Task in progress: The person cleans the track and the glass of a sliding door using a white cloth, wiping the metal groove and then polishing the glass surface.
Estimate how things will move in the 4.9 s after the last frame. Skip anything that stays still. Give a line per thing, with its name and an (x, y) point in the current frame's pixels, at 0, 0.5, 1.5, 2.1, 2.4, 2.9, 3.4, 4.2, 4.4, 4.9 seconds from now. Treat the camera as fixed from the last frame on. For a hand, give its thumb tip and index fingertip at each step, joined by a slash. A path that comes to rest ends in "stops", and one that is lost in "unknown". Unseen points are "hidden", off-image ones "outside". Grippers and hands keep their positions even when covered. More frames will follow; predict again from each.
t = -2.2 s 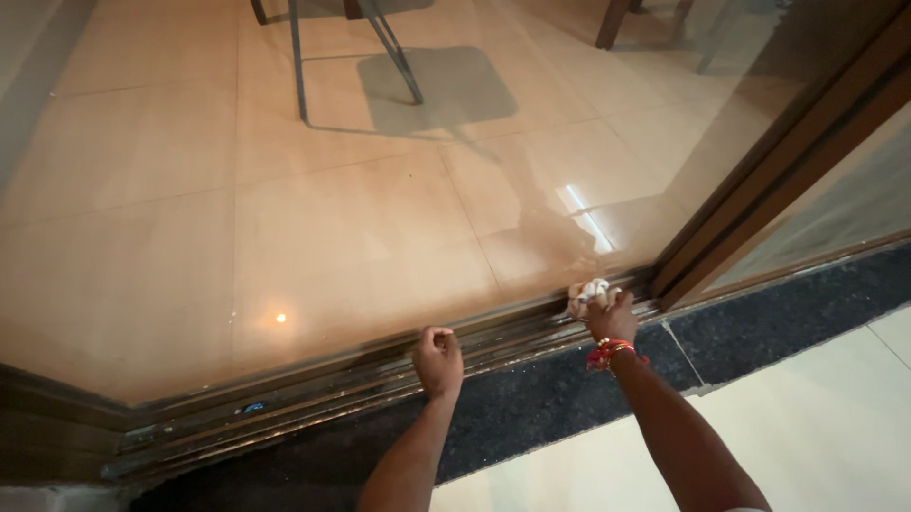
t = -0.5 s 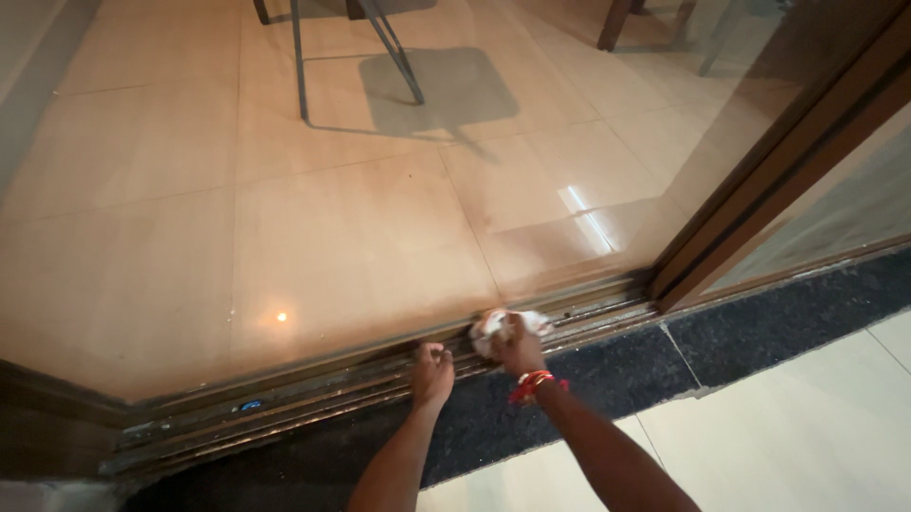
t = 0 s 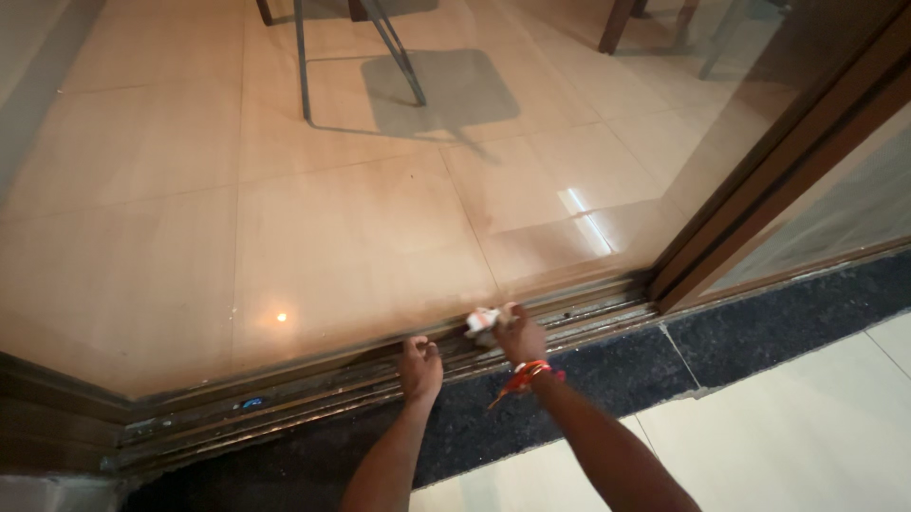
white cloth with orange stripes: (488, 323) (586, 293) (519, 303) (497, 309) (476, 318) (586, 291) (483, 319) (557, 295) (511, 304) (501, 306)
left hand: (432, 342)/(423, 337) (441, 348)/(429, 340) (454, 356)/(459, 308) (456, 360)/(453, 308) (451, 360)/(454, 308) (455, 365)/(457, 309) (454, 362)/(460, 309) stops
right hand: (494, 321)/(511, 308) (584, 296)/(603, 283) (530, 300)/(536, 287) (497, 313)/(510, 302) (469, 338)/(469, 316) (590, 298)/(604, 288) (476, 333)/(486, 313) (565, 301)/(579, 291) (505, 312)/(519, 296) (514, 312)/(524, 296)

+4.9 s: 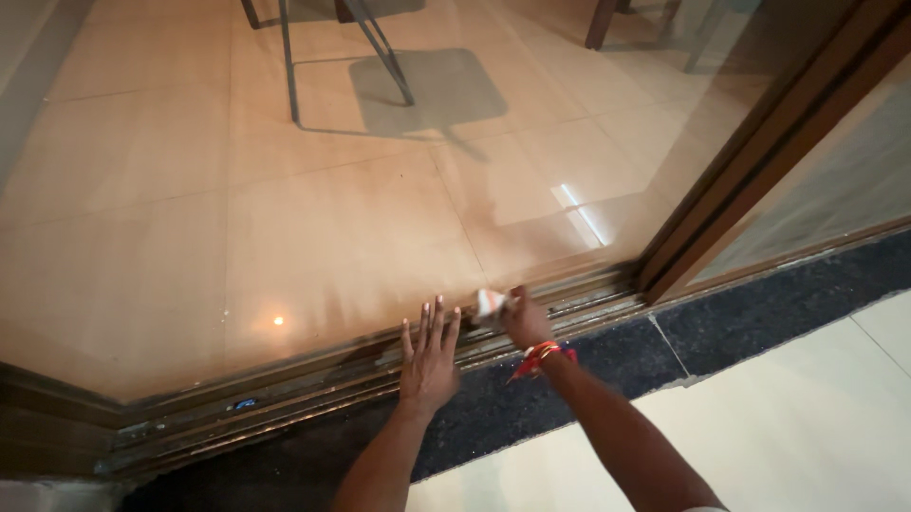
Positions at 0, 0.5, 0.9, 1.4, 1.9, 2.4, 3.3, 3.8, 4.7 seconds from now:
white cloth with orange stripes: (492, 303) (539, 294) (476, 318) (541, 270) (523, 260) (483, 264) (487, 262) (498, 262) (531, 242)
left hand: (450, 360)/(455, 307) (450, 364)/(454, 309) (450, 358)/(454, 309) (449, 351)/(452, 295) (452, 327)/(455, 279) (449, 325)/(453, 279) (451, 330)/(455, 283) stops
right hand: (505, 308)/(514, 292) (549, 300)/(560, 287) (471, 335)/(473, 311) (546, 266)/(567, 266) (527, 260)/(542, 243) (470, 272)/(483, 253) (468, 273)/(479, 254) (486, 271)/(499, 253) (536, 244)/(549, 227)

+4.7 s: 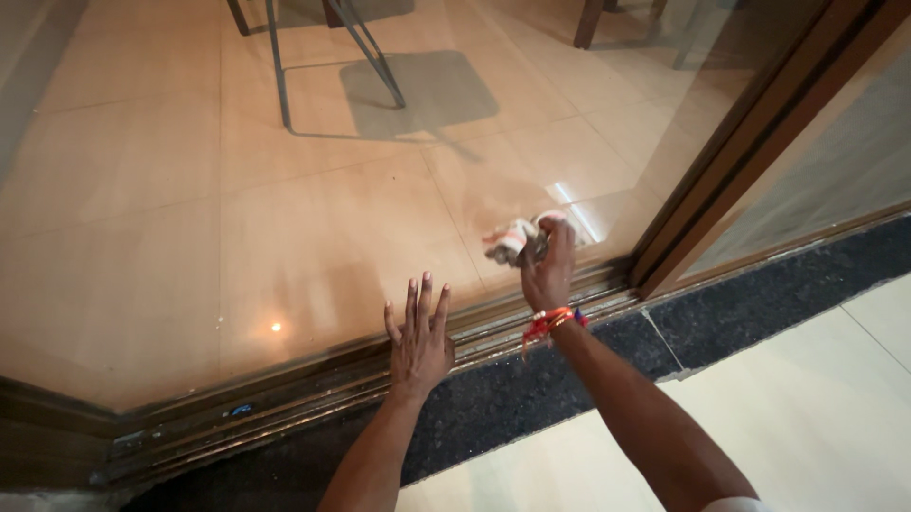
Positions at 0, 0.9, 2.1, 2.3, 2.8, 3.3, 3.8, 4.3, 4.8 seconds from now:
white cloth with orange stripes: (524, 239) (530, 230) (487, 236) (520, 221) (539, 229) (474, 278) (440, 250) (560, 232) (459, 297)
left hand: (444, 335)/(446, 285) (444, 338)/(446, 290) (447, 351)/(451, 300) (449, 353)/(449, 299) (446, 349)/(447, 298) (448, 351)/(447, 300) (454, 346)/(440, 308) (439, 349)/(436, 308) (439, 349)/(437, 316)
right hand: (529, 241)/(541, 224) (534, 234)/(554, 214) (479, 256)/(476, 233) (517, 228)/(525, 209) (547, 237)/(563, 217) (479, 271)/(470, 260) (458, 247)/(465, 240) (564, 236)/(574, 236) (469, 297)/(484, 288)

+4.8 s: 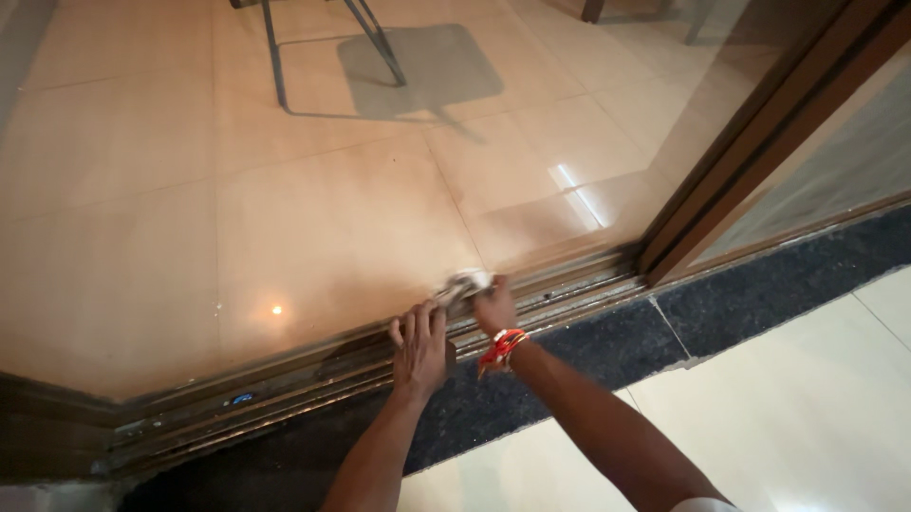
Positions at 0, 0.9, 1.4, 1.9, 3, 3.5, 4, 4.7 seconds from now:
white cloth with orange stripes: (464, 287) (478, 226) (543, 210) (552, 217) (590, 204) (582, 218) (557, 193) (482, 218)
left hand: (443, 341)/(441, 307) (454, 352)/(453, 325) (447, 353)/(453, 327) (448, 355)/(453, 326) (449, 356)/(455, 333) (451, 339)/(451, 304) (486, 296)/(477, 248) (489, 309)/(473, 264)
right hand: (474, 288)/(489, 278) (488, 221)/(506, 213) (555, 207)/(566, 206) (566, 211)/(574, 211) (604, 200)/(603, 202) (594, 215)/(596, 215) (565, 187)/(585, 177) (468, 237)/(476, 209)

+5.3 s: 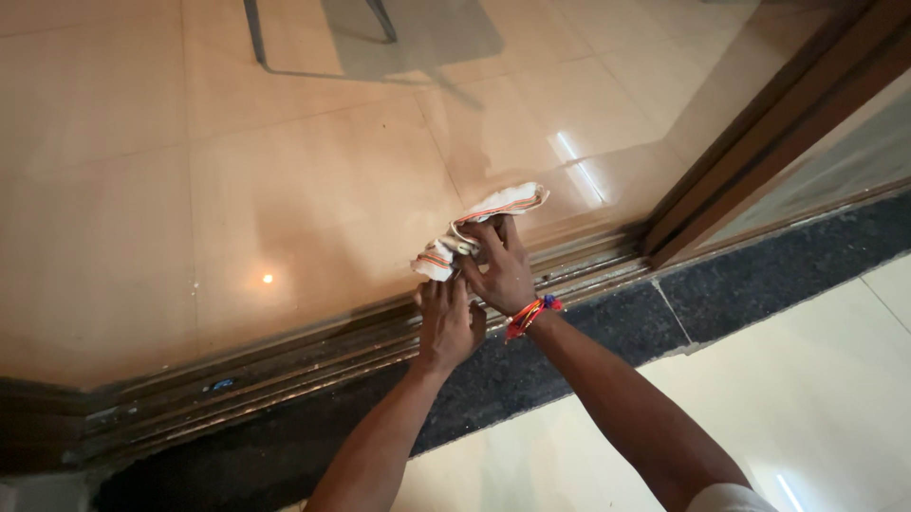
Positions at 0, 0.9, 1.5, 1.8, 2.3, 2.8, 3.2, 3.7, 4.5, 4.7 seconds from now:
white cloth with orange stripes: (474, 229) (487, 205) (483, 219) (481, 236) (487, 235) (504, 193) (529, 75) (586, 28) (551, 48) (561, 81)
left hand: (477, 308)/(464, 267) (485, 310)/(471, 252) (473, 304)/(466, 255) (469, 311)/(465, 265) (480, 313)/(468, 265) (510, 273)/(480, 219) (537, 186)/(499, 111) (573, 169)/(560, 69) (571, 181)/(530, 91) (549, 201)/(532, 120)
right hand: (458, 257)/(462, 226) (477, 226)/(492, 195) (472, 240)/(482, 208) (473, 255)/(480, 225) (479, 257)/(485, 228) (497, 200)/(514, 175) (526, 110)/(551, 65) (571, 85)/(596, 24) (541, 108)/(565, 42) (540, 127)/(557, 77)

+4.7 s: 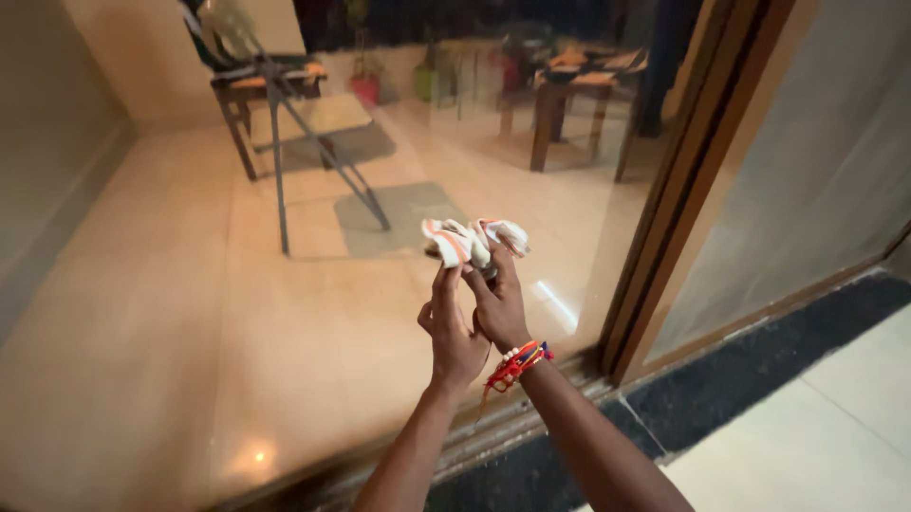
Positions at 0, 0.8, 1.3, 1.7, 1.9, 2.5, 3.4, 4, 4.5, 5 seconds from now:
white cloth with orange stripes: (474, 242) (505, 251) (517, 241) (511, 257) (525, 245) (541, 239) (500, 247) (468, 273) (463, 287) (446, 279)
left hand: (480, 313)/(457, 264) (509, 303)/(490, 262) (517, 306)/(502, 256) (524, 320)/(502, 269) (532, 308)/(510, 261) (549, 300)/(534, 254) (497, 310)/(482, 261) (471, 332)/(453, 286) (460, 345)/(442, 303) (444, 341)/(427, 295)
right hand: (466, 268)/(473, 240) (504, 262)/(507, 240) (513, 264)/(522, 233) (514, 278)/(522, 248) (522, 266)/(530, 235) (546, 260)/(553, 231) (497, 267)/(501, 241) (466, 294)/(470, 267) (461, 307)/(466, 280) (445, 299)/(448, 275)

